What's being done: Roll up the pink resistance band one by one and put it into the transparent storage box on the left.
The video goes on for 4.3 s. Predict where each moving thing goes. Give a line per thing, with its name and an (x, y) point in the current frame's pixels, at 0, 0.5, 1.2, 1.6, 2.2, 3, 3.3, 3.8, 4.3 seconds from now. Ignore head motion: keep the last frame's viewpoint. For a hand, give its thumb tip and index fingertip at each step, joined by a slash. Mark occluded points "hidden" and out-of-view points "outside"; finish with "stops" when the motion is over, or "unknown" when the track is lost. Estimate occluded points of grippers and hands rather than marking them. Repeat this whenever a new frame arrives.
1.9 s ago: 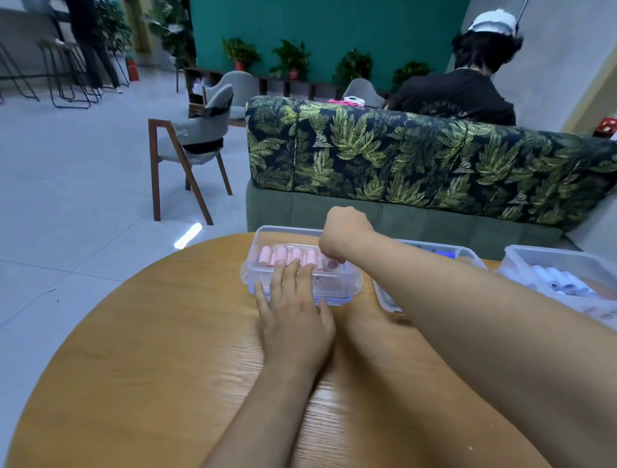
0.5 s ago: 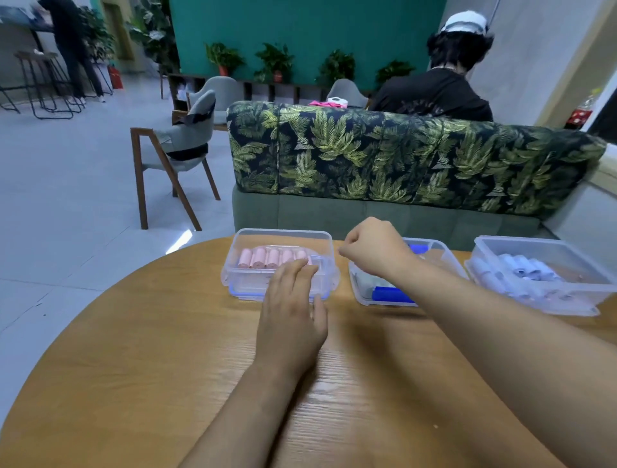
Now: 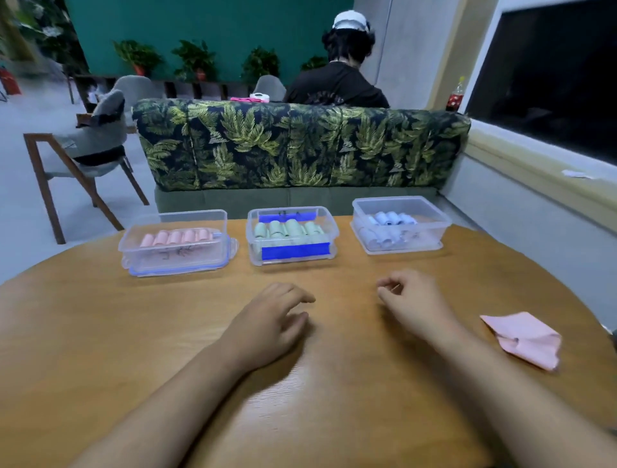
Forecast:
pink resistance band: (525, 338) (559, 346) (319, 301) (325, 320) (320, 326) (348, 332) (352, 337) (351, 344) (344, 340)
left hand: (305, 314)/(312, 303) (325, 328)/(330, 319) (324, 331)/(312, 279) (256, 329)/(284, 296) (254, 315)/(265, 295) (304, 305)/(297, 281) (308, 317)/(305, 305) (316, 316)/(315, 292) (334, 340)/(340, 319)
right hand: (382, 290)/(377, 288) (499, 329)/(483, 317) (331, 303)/(312, 276) (370, 317)/(356, 305) (369, 329)/(358, 324) (385, 340)/(376, 337) (386, 352)/(374, 348) (370, 402)/(364, 408) (366, 381)/(355, 363)

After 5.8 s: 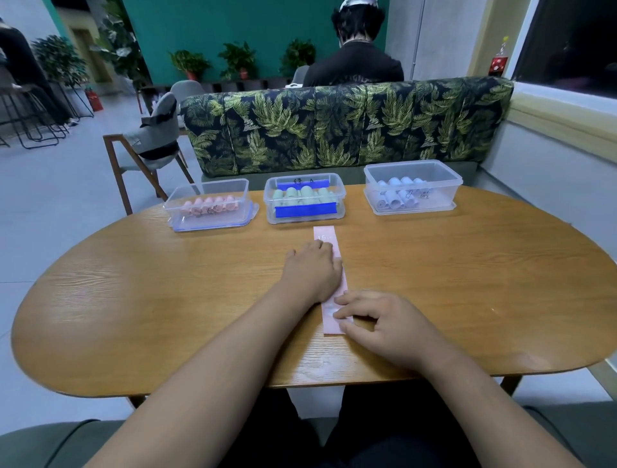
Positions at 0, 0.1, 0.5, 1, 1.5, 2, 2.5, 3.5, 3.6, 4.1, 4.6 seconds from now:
pink resistance band: (336, 290) (337, 292) (336, 287) (330, 275) (331, 277) (328, 271) (333, 271) (350, 286) (357, 286) (343, 290) (340, 284)
left hand: (336, 254)/(330, 250) (342, 252)/(335, 239) (337, 246)/(329, 230) (326, 293)/(336, 281) (330, 295)/(338, 287) (321, 300)/(334, 287) (343, 290)/(344, 291) (353, 278)/(350, 289) (352, 293)/(352, 299) (302, 248)/(298, 250) (307, 240)/(303, 241)
right hand: (345, 322)/(337, 317) (345, 322)/(337, 317) (344, 327)/(338, 322) (349, 324)/(343, 324) (348, 327)/(345, 326) (357, 311)/(356, 303) (367, 290)/(360, 288) (367, 284)/(363, 272) (372, 294)/(367, 261) (378, 322)/(368, 317) (366, 319)/(357, 315)

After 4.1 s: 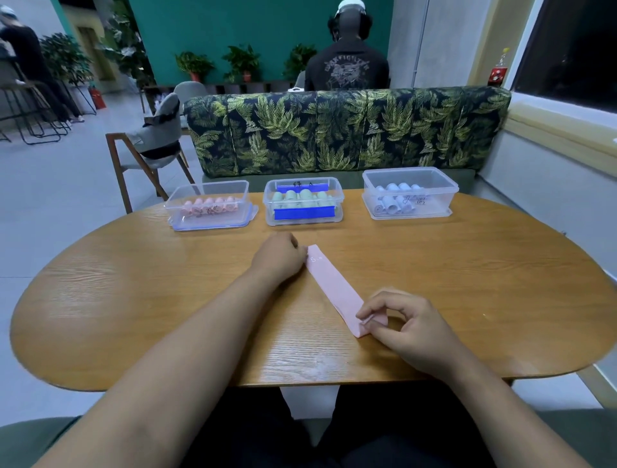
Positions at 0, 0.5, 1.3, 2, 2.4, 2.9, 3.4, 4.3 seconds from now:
pink resistance band: (338, 291) (335, 285) (329, 286) (319, 289) (319, 286) (319, 288) (318, 284) (316, 279)
left hand: (299, 249)/(295, 251) (305, 242)/(301, 243) (323, 278)/(330, 266) (316, 308)/(332, 305) (316, 321)/(324, 317) (329, 349)/(325, 344) (329, 341)/(330, 336) (323, 320)/(327, 315)
right hand: (372, 323)/(362, 318) (359, 319)/(351, 316) (354, 336)/(342, 334) (352, 341)/(341, 337) (346, 325)/(335, 329) (353, 340)/(336, 345) (339, 335)/(334, 336) (351, 323)/(331, 319)

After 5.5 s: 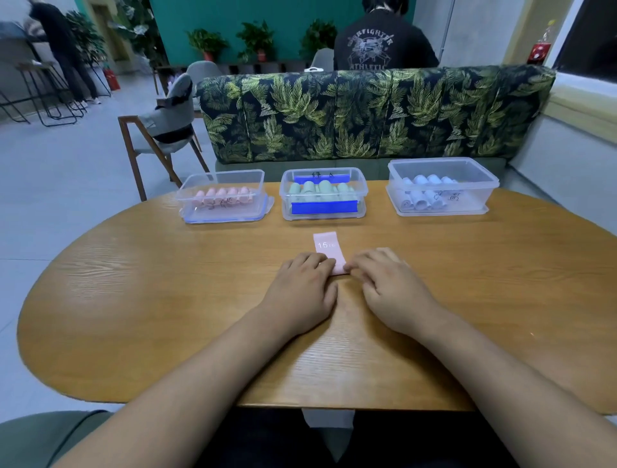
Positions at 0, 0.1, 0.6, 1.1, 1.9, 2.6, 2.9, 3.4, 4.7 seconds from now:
pink resistance band: (331, 256) (329, 253) (327, 241) (319, 233) (279, 201) (214, 180) (230, 167) hidden (238, 235)
clear storage box of pink bands: (222, 196) (222, 196) (222, 196) (222, 196) (222, 196) (222, 196) (222, 196) (222, 196) (206, 244)
left hand: (335, 283)/(332, 267) (333, 278)/(330, 253) (316, 261)/(322, 250) (317, 238)/(312, 237) (288, 200)/(279, 202) (221, 167)/(208, 194) (193, 192)/(193, 187) (202, 202)/(201, 202) (132, 207)/(149, 218)
right hand: (366, 279)/(346, 268) (366, 279)/(342, 265) (352, 255)/(335, 242) (335, 239)/(318, 228) (293, 201)/(288, 193) (217, 193)/(215, 183) (239, 174)/(238, 171) (244, 185)/(238, 179) (250, 202)/(240, 201)

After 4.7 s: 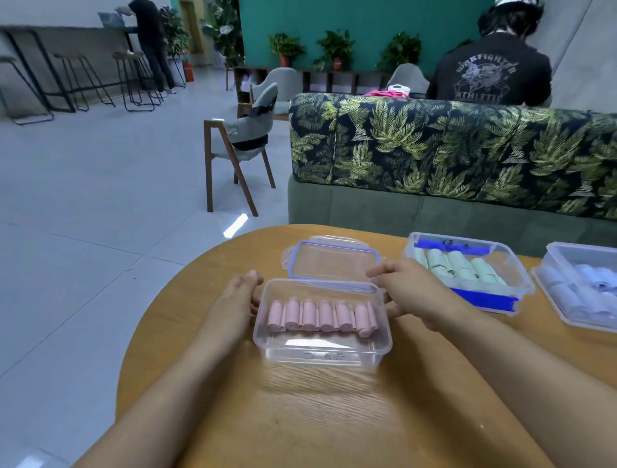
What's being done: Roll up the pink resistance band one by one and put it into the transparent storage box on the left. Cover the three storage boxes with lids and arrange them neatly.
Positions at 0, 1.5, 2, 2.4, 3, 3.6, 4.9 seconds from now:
clear storage box of pink bands: (323, 322) (324, 334) (324, 334) (324, 334) (326, 334) (323, 335) (329, 255)
clear lid with blue rim: (333, 261) (322, 305) (324, 311) (326, 313) (326, 312) (321, 311) (330, 239)
left hand: (252, 270)/(265, 282) (256, 301)/(253, 288) (259, 314)/(256, 304) (250, 298)/(254, 296) (278, 294)/(284, 278) (279, 268)/(282, 253) (286, 251)/(289, 240)
right hand: (383, 280)/(368, 274) (405, 327)/(369, 313) (403, 332)/(373, 321) (401, 320)/(386, 294) (379, 300)/(375, 273) (358, 321)/(345, 294) (327, 265)/(330, 236)

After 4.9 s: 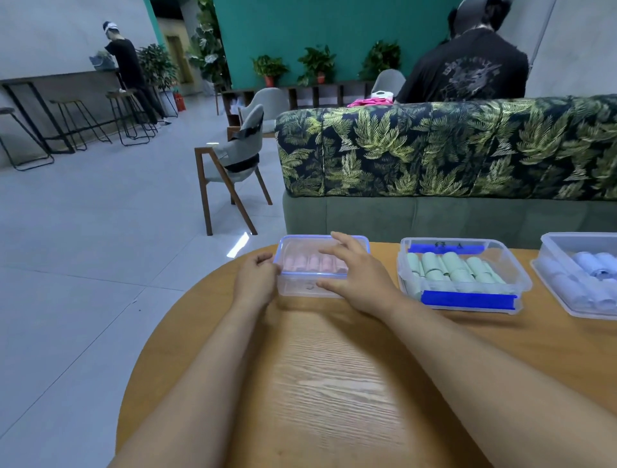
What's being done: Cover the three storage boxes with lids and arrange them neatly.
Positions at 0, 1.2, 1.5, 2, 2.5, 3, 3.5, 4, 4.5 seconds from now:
blue-taped clear box of green bands: (462, 274) (463, 273) (477, 291) (475, 367) (475, 367) (475, 367) (475, 367) (477, 370) (479, 375)
clear lid with oval sticker: (463, 306) (463, 306) (463, 306) (463, 306) (464, 266) (506, 357) (497, 351) stops
left hand: (277, 272)/(280, 260) (426, 250)/(409, 239) (430, 274)/(420, 261) (419, 288)/(407, 297) (413, 256)/(418, 275) (423, 334)/(418, 336) (425, 331)/(422, 312) (436, 317)/(439, 310) (509, 304)/(464, 312)
right hand: (318, 282)/(319, 252) (513, 255)/(509, 236) (552, 278)/(546, 249) (574, 311)/(556, 303) (531, 265)/(515, 276) (601, 344)/(594, 349) (583, 363)/(579, 343) (569, 343)/(547, 314) (529, 428)/(511, 374)

